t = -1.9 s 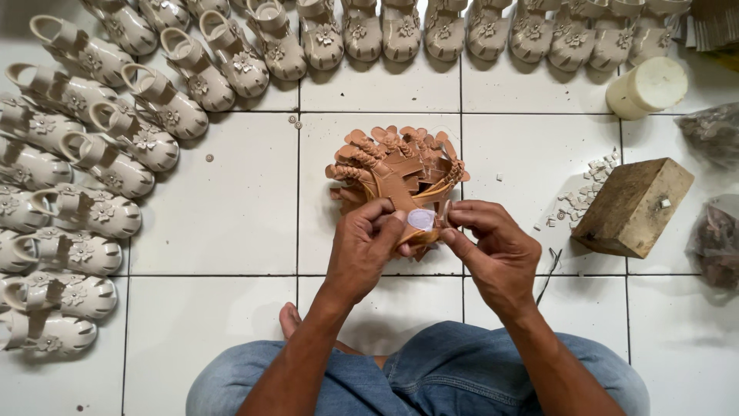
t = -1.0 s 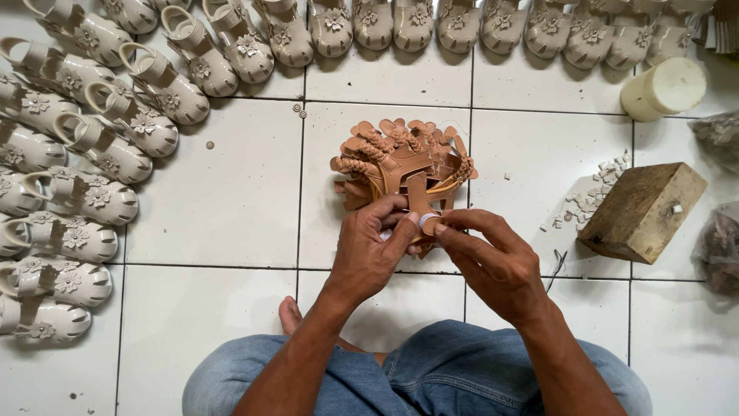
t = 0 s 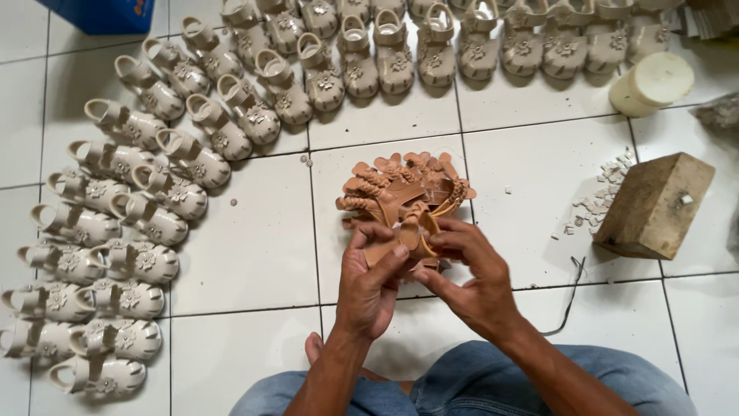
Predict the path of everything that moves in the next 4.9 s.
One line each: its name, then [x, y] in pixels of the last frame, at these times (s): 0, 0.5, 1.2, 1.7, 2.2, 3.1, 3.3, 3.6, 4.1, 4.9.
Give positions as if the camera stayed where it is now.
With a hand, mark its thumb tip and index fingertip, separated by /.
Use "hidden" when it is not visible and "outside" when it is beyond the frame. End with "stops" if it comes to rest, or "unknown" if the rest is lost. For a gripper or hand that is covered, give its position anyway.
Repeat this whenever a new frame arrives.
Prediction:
tan braided sandal strap: [409, 233] [396, 244] [257, 238] [244, 249] stops
tan braided sandal strap: hidden hidden [417, 232] [417, 232] [419, 229] [423, 236] [404, 243] [365, 246] [377, 254] [405, 258]
left hand: [399, 247]/[389, 232] [402, 246]/[397, 225] [248, 228]/[240, 225] [299, 239]/[295, 224] [358, 248]/[346, 226] [409, 258]/[420, 246] [394, 241]/[414, 234] [334, 230]/[359, 224] [362, 240]/[376, 228] [394, 252]/[407, 259]
right hand: [424, 270]/[433, 245] [423, 272]/[428, 247] [453, 234]/[455, 202] [485, 212]/[491, 191] [445, 229]/[436, 207] [455, 241]/[451, 232] [430, 266]/[423, 247] [439, 282]/[428, 263] [430, 293]/[436, 270] [448, 262]/[451, 242]

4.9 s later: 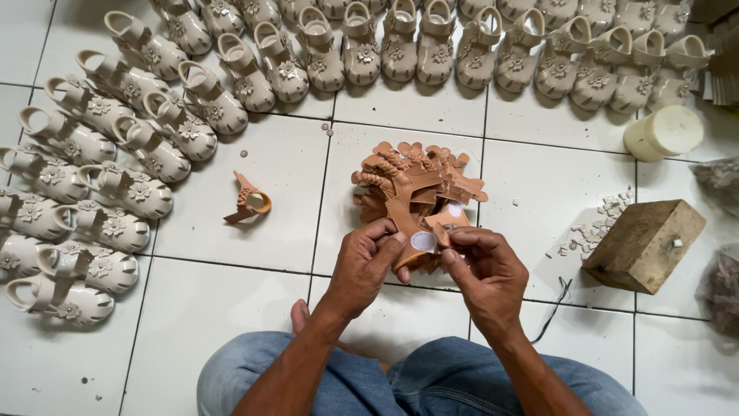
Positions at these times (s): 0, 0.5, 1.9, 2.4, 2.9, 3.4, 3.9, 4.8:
tan braided sandal strap: [248, 201] [248, 201] [248, 201] [248, 201] [248, 201] [272, 205] [366, 224] [381, 235]
tan braided sandal strap: [416, 240] [419, 245] [424, 257] [427, 246] [424, 245] [395, 242] [399, 228] [400, 237]
left hand: [402, 235]/[412, 245] [409, 242]/[416, 250] [431, 295]/[411, 217] [437, 273]/[425, 224] [359, 244]/[346, 203] [275, 208]/[281, 200] [353, 228]/[369, 219] [389, 251]/[392, 241]
right hand: [450, 256]/[458, 237] [461, 245]/[459, 232] [445, 253]/[442, 228] [450, 252]/[459, 233] [427, 268]/[428, 255] [414, 271]/[414, 260] [408, 262]/[410, 246] [409, 262]/[405, 237]

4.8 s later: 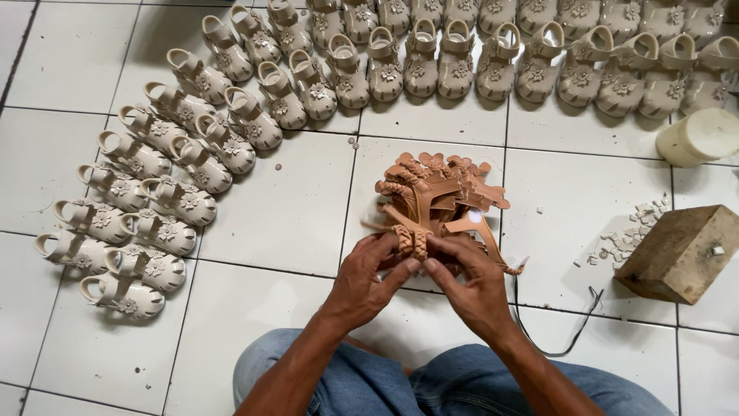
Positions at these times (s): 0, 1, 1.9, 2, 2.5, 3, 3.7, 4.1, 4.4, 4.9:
tan braided sandal strap: [402, 239] [271, 206] [291, 223] [295, 217] [308, 211] [304, 208] [305, 217] stops
tan braided sandal strap: [420, 242] [279, 209] [302, 225] [307, 219] [320, 211] [315, 206] [312, 216] [298, 220] stops
tan braided sandal strap: [480, 230] [480, 230] [480, 230] [480, 230] [480, 230] [480, 230] [480, 230] [480, 230] [473, 228] [519, 232]
left hand: [410, 256]/[414, 246] [279, 215]/[276, 203] [289, 218]/[289, 209] [290, 217]/[292, 206] [302, 220]/[305, 211] [303, 202]/[318, 210] [300, 225]/[296, 214] [330, 236]/[328, 217] [445, 242]/[447, 220] [441, 234]/[448, 232]
right hand: [430, 267]/[426, 243] [469, 244]/[467, 227] [453, 258]/[450, 244] [423, 278]/[417, 259] [325, 231]/[328, 199] [332, 223]/[330, 194] [325, 242]/[326, 206] [475, 261]/[471, 242] [480, 242]/[487, 231] [504, 243]/[496, 242]

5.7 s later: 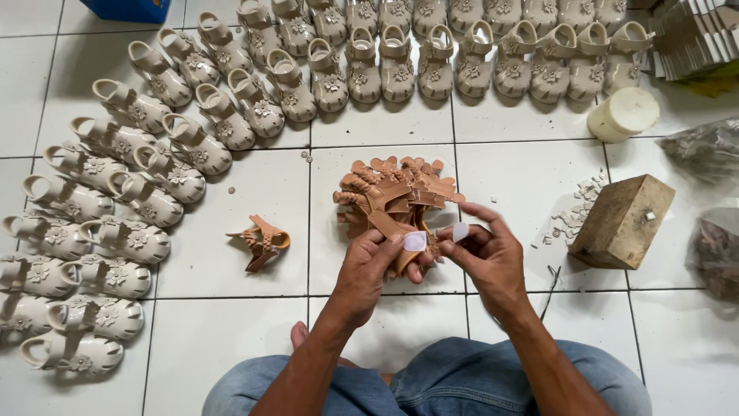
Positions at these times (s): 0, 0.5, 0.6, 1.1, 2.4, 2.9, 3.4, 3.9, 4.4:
tan braided sandal strap: [418, 243] [421, 251] [418, 250] [413, 249] [393, 276] [291, 275] [265, 246] [268, 241] [229, 246]
left hand: [399, 235]/[419, 235] [415, 243]/[424, 244] [417, 243]/[423, 246] [407, 237]/[413, 259] [397, 279]/[394, 271] [302, 281]/[305, 273] [277, 241]/[276, 238] [277, 244]/[286, 246] [225, 305]/[216, 289]
right hand: [450, 248]/[457, 220] [445, 269]/[451, 247] [443, 273]/[447, 250] [432, 272]/[434, 255] [426, 280]/[425, 248] [322, 286]/[320, 267] [308, 254]/[301, 240] [297, 247]/[300, 233] [295, 275]/[293, 253]

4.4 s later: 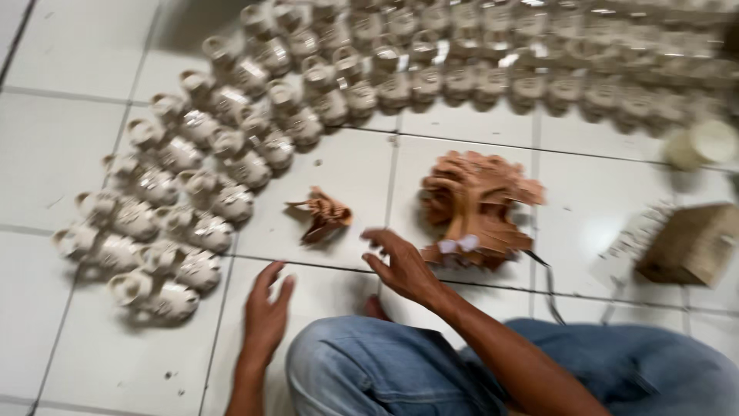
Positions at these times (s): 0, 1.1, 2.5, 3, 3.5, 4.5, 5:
tan braided sandal strap: [476, 220] [484, 230] [473, 212] [474, 212] [475, 214] [474, 206] [484, 206]
left hand: [293, 273]/[282, 257] [470, 246]/[487, 234] [462, 208]/[469, 214] [464, 207]/[465, 221] [465, 207]/[471, 221] [463, 217]/[455, 212] [472, 216]/[469, 218]
right hand: [366, 253]/[366, 232] [523, 228]/[525, 226] [498, 228]/[501, 209] [488, 243]/[487, 224] [485, 243]/[481, 225] [475, 235]/[470, 224] [503, 230]/[495, 219]

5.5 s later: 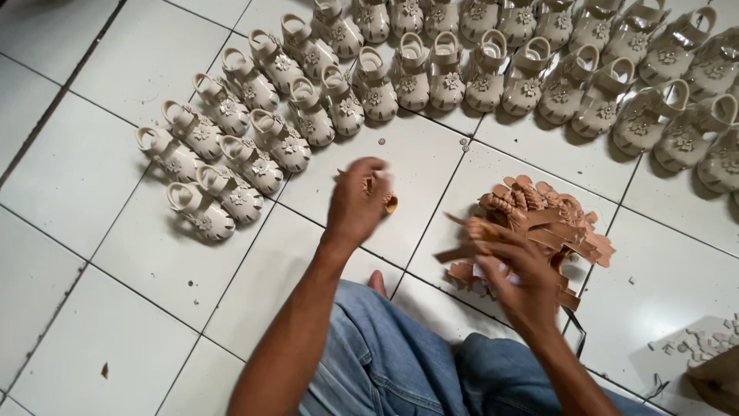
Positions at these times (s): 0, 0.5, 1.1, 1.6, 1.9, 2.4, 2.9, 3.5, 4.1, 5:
tan braided sandal strap: [483, 238] [371, 195] [358, 192] stops
tan braided sandal strap: hidden [526, 250] [526, 250] [526, 250] [527, 244] [587, 259] [540, 251] [533, 265] [522, 266] [531, 240]
left hand: [387, 180]/[384, 171] [369, 187]/[365, 189] [352, 184]/[337, 177] [447, 225]/[452, 217] [475, 271]/[486, 264] [517, 291]/[529, 267] [472, 226]/[501, 236] [512, 259]/[518, 257] [507, 257]/[515, 260] [489, 249]/[482, 237]
right hand: [482, 260]/[485, 248] [398, 218]/[412, 194] [391, 227]/[401, 187] [491, 228]/[502, 209] [512, 208]/[516, 204] [643, 255]/[656, 252] [555, 263]/[566, 246] [538, 292]/[549, 276] [525, 296]/[528, 281] [506, 279]/[517, 259]

